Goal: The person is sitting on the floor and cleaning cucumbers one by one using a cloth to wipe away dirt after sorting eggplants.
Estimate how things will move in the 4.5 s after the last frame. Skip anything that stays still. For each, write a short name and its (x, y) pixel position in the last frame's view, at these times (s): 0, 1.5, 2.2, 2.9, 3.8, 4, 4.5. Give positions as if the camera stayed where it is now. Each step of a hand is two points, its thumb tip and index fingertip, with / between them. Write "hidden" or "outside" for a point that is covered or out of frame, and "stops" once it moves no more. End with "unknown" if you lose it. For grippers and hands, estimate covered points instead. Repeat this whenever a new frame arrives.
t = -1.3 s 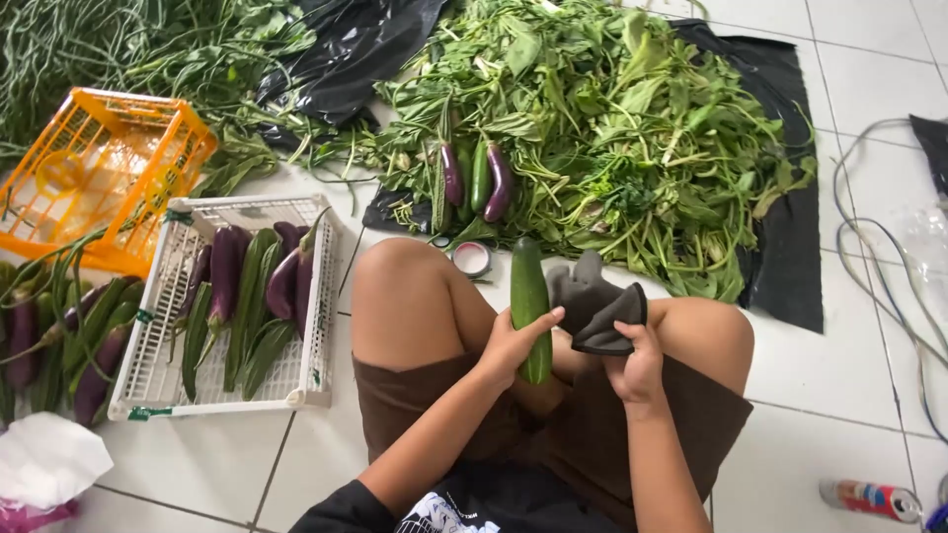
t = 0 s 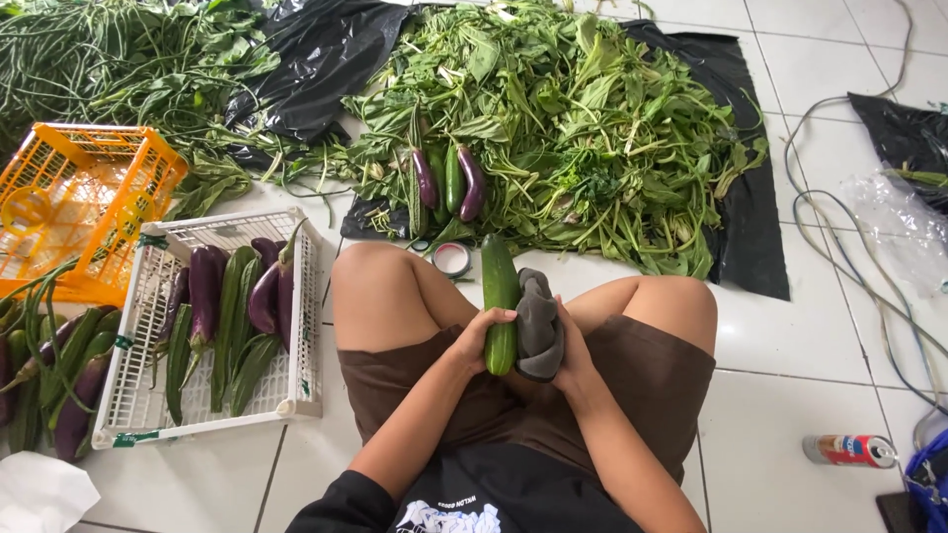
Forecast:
green cucumber: (499, 302) (494, 304) (493, 310) (477, 294) (475, 293) (467, 290) (487, 296)
dark gray cloth: (538, 326) (538, 301) (523, 345) (505, 337) (499, 329) (527, 314) (542, 304)
left hand: (518, 314)/(514, 305) (520, 322)/(513, 312) (515, 331)/(498, 318) (503, 306)/(486, 302) (500, 302)/(487, 303) (494, 295)/(482, 295) (514, 305)/(503, 303)
right hand: (562, 295)/(531, 298) (533, 324)/(541, 290) (521, 335)/(530, 305) (504, 362)/(500, 313) (505, 349)/(495, 304) (515, 291)/(532, 297) (567, 287)/(548, 281)

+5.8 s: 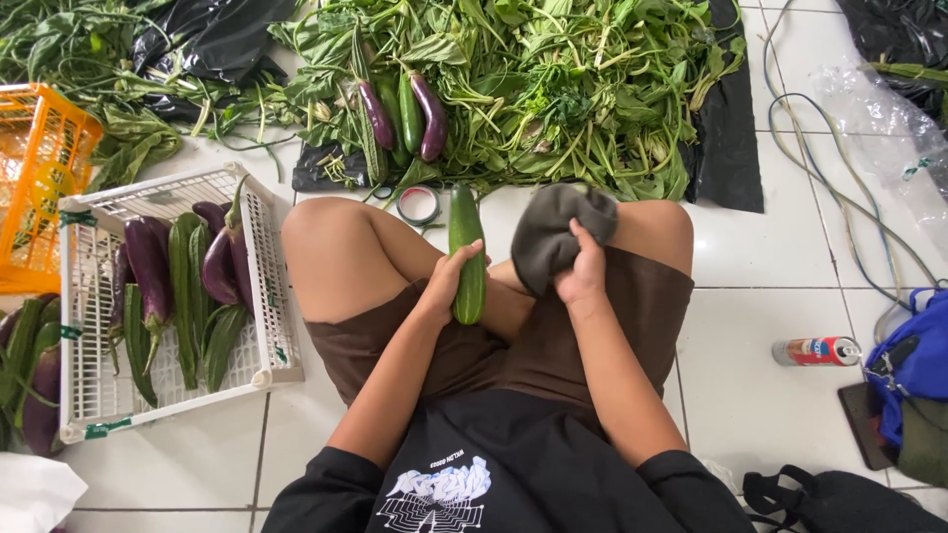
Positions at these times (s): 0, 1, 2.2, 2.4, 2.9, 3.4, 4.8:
green cucumber: (467, 253) (484, 231) (474, 241) (494, 257) (489, 258) (481, 268) (486, 258)
dark gray cloth: (557, 232) (467, 283) (460, 302) (508, 221) (496, 230) (478, 255) (501, 220)
left hand: (479, 243)/(487, 262) (470, 247)/(491, 248) (474, 242)/(485, 250) (474, 245)/(487, 252) (471, 245)/(482, 246) (470, 245)/(481, 242) (466, 242)/(478, 239)
right hand: (577, 218)/(572, 213) (482, 330)/(451, 277) (474, 342)/(444, 296) (505, 235)/(512, 195) (487, 248)/(496, 205) (483, 305)/(467, 248) (498, 235)/(496, 203)

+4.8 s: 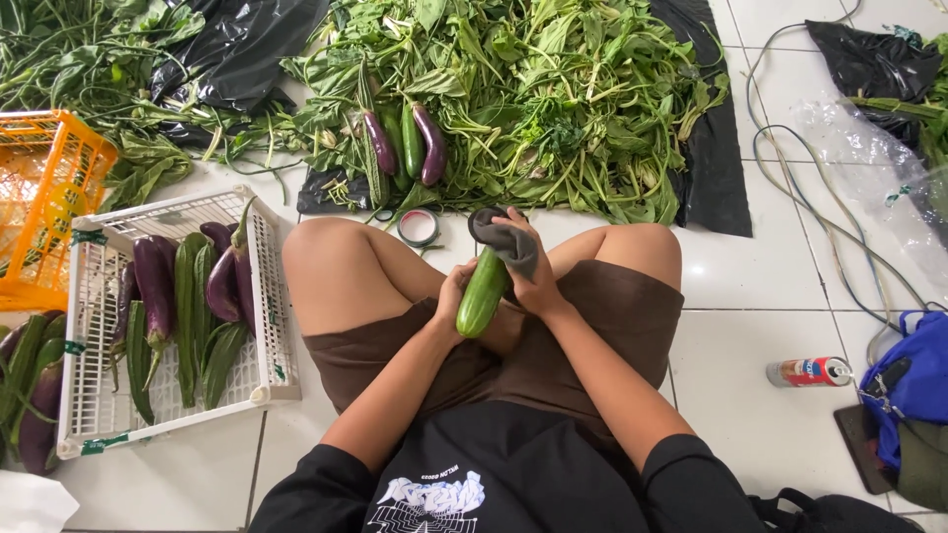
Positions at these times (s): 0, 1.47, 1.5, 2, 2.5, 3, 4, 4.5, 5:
green cucumber: (487, 278) (476, 266) (474, 262) (474, 269) (469, 284) (481, 278) (491, 274) (482, 279) (483, 276)
dark gray cloth: (504, 238) (459, 315) (458, 315) (476, 285) (482, 281) (490, 261) (501, 242) (493, 253) (480, 282)
left hand: (468, 262)/(480, 260) (461, 262)/(471, 263) (461, 262)/(471, 264) (459, 256)/(472, 260) (452, 267)/(464, 272) (469, 258)/(484, 261) (469, 252)/(490, 269) (464, 261)/(476, 271) (467, 263)/(482, 271)
right hand: (501, 252)/(498, 222) (472, 351)/(448, 305) (477, 359)/(445, 313) (488, 311)/(465, 276) (488, 305)/(476, 268) (485, 282)/(486, 246) (503, 261)/(497, 228) (494, 271)/(489, 246) (471, 304)/(472, 268)

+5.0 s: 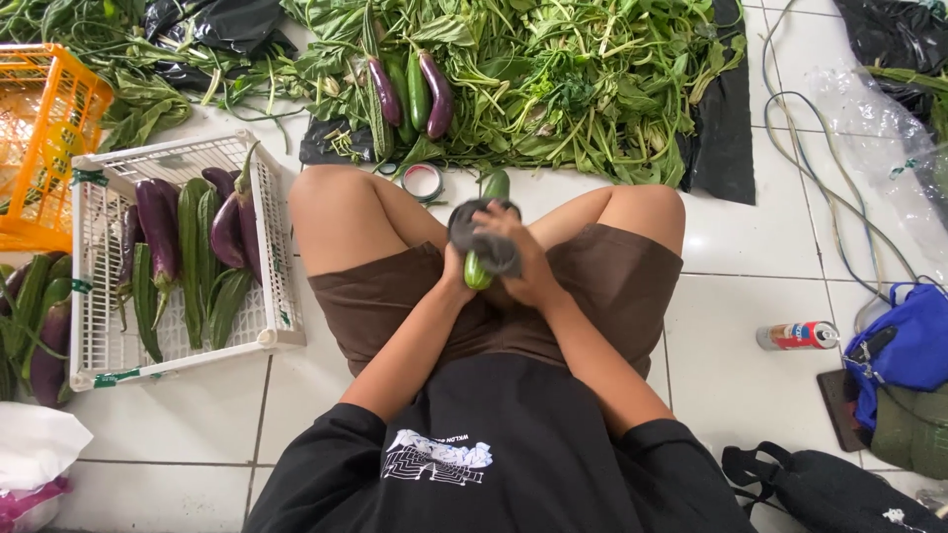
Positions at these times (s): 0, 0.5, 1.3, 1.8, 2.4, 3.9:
green cucumber: (486, 231) (482, 214) (490, 155) (490, 158) (492, 164) (481, 143)
dark gray cloth: (483, 237) (475, 240) (503, 86) (498, 95) (501, 100) (464, 155)
left hand: (470, 217)/(485, 226) (463, 204)/(480, 210) (476, 138)/(490, 150) (472, 135)/(484, 146) (477, 146)/(491, 155) (464, 146)/(481, 155)
right hand: (474, 260)/(475, 223) (489, 275)/(466, 231) (508, 104)/(497, 85) (494, 118)/(488, 90) (510, 118)/(494, 104) (468, 176)/(453, 151)

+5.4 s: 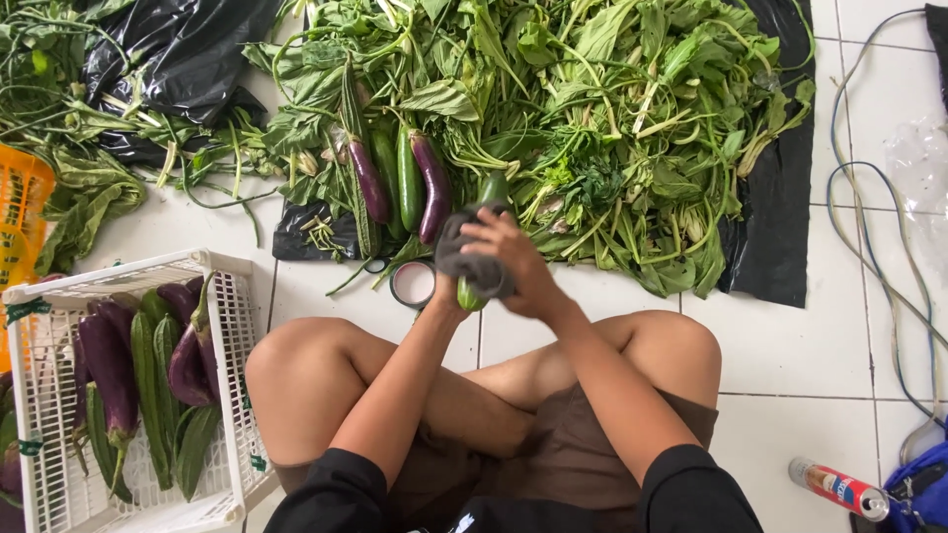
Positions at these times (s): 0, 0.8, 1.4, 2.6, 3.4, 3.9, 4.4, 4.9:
green cucumber: (481, 241) (481, 245) (490, 247) (487, 251) (484, 251) (487, 249) (474, 221) (478, 225)
dark gray cloth: (471, 252) (484, 222) (505, 208) (497, 209) (486, 225) (496, 211) (464, 256) (452, 292)
left hand: (462, 228)/(482, 237) (453, 221)/(475, 228) (460, 220)/(486, 215) (464, 237)/(482, 228) (463, 236)/(482, 236) (467, 234)/(484, 227) (463, 231)/(481, 238) (464, 232)/(480, 229)
right hand: (477, 277)/(457, 249) (482, 255)/(475, 217) (504, 237)/(495, 201) (493, 236)/(482, 200) (484, 252)/(475, 217) (495, 235)/(487, 202) (463, 281)/(449, 251) (451, 326)/(438, 290)

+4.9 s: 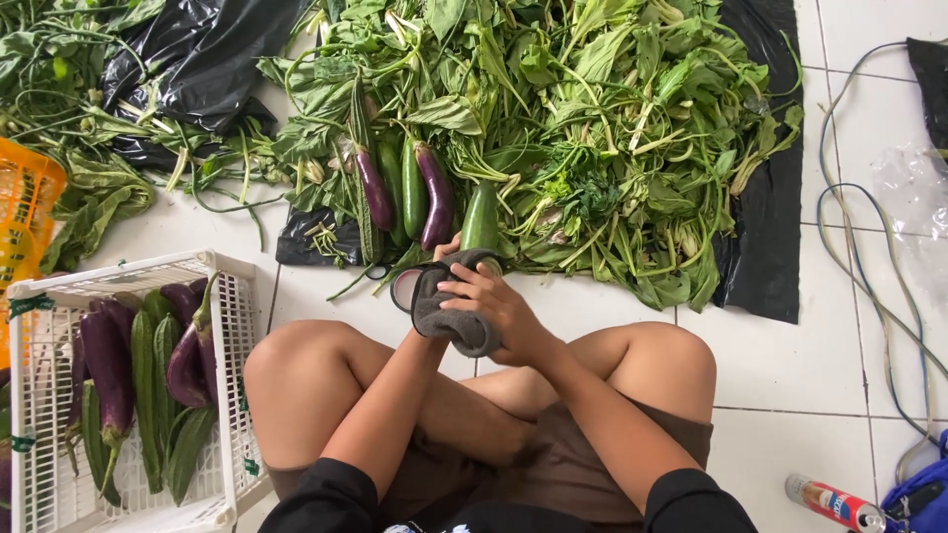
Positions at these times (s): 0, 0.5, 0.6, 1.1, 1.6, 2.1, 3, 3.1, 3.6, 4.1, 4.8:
green cucumber: (477, 241) (474, 235) (471, 236) (473, 234) (480, 260) (486, 262) (475, 246) (470, 234) (479, 262) (483, 264) (488, 263)
dark gray cloth: (452, 303) (453, 288) (449, 299) (458, 278) (490, 231) (495, 228) (468, 268) (449, 299) (485, 241) (492, 229) (501, 226)
right hand: (451, 337)/(439, 302) (453, 329)/(440, 287) (451, 332)/(433, 296) (452, 317)/(446, 275) (485, 261)/(484, 217) (489, 253)/(488, 217) (458, 300)/(456, 262) (448, 331)/(435, 299) (479, 269)/(479, 227) (483, 261)/(481, 222) (499, 250)/(496, 211)

